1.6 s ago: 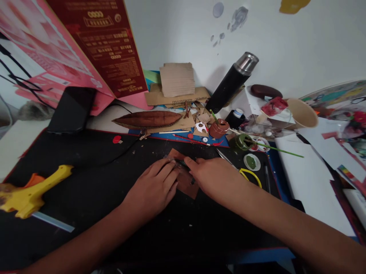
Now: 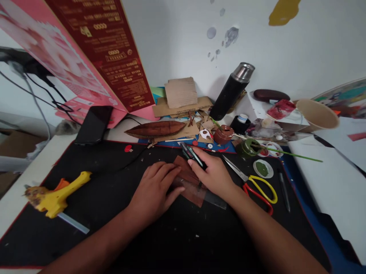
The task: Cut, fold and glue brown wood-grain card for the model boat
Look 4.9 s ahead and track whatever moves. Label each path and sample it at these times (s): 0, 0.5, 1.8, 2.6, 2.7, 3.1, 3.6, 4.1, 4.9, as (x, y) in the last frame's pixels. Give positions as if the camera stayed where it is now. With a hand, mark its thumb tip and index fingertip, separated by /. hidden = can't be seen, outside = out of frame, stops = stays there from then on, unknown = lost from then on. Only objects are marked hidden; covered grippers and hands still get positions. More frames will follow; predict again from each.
brown wood-grain card: (188, 181) (188, 181) (191, 174) (188, 173) (188, 173) (192, 177) (187, 169) stops
clear plastic ruler: (200, 193) (201, 193) (195, 177) (191, 175) (191, 176) (196, 178) (192, 170) (192, 175) (206, 197)
black and green utility knife: (193, 156) (204, 156) (211, 152) (211, 152) (210, 152) (212, 152) (210, 152) (208, 154) (203, 159)
left hand: (181, 184)/(181, 169) (183, 194)/(183, 175) (191, 186)/(189, 162) (184, 188)/(182, 177) (186, 191)/(184, 179) (195, 204)/(197, 185) (195, 191)/(190, 174) (187, 191)/(191, 181) (175, 200)/(187, 193)
right hand: (191, 160)/(187, 147) (201, 160)/(197, 146) (209, 158)/(204, 141) (208, 158)/(202, 144) (207, 158)/(202, 144) (210, 157)/(205, 142) (208, 158)/(203, 143) (206, 160)/(200, 144) (201, 164)/(195, 148)

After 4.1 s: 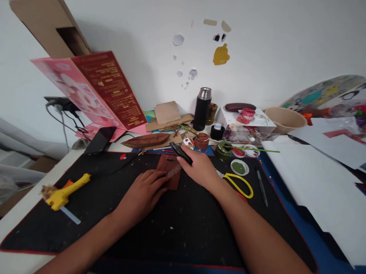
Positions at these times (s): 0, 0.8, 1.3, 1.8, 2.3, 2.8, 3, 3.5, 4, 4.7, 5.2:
clear plastic ruler: (171, 174) (181, 191) (175, 191) (175, 190) (175, 190) stops
left hand: (165, 187)/(170, 179) (153, 192)/(165, 188) (152, 202)/(162, 195) (160, 202)/(168, 191) (162, 208)/(168, 193) stops

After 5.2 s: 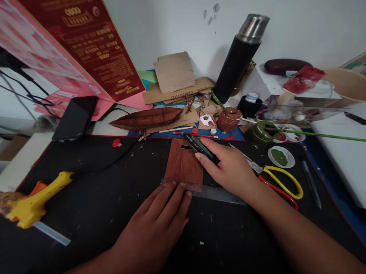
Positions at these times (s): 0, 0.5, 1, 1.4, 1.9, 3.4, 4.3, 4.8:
black and green utility knife: (201, 148) (202, 148) (202, 147) (204, 143) (202, 143) (195, 186) stops
right hand: (198, 155)/(195, 139) (198, 155)/(194, 140) (199, 153)/(194, 138) (200, 149)/(195, 136) (198, 150)/(194, 137) (207, 195)/(196, 181) stops

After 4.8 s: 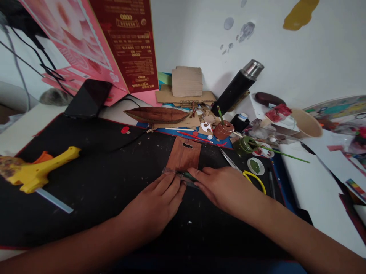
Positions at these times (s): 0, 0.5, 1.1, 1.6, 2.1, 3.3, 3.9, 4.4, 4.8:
right hand: (200, 184)/(190, 173) (198, 182)/(189, 173) (198, 182)/(189, 172) (203, 182)/(189, 170) stops

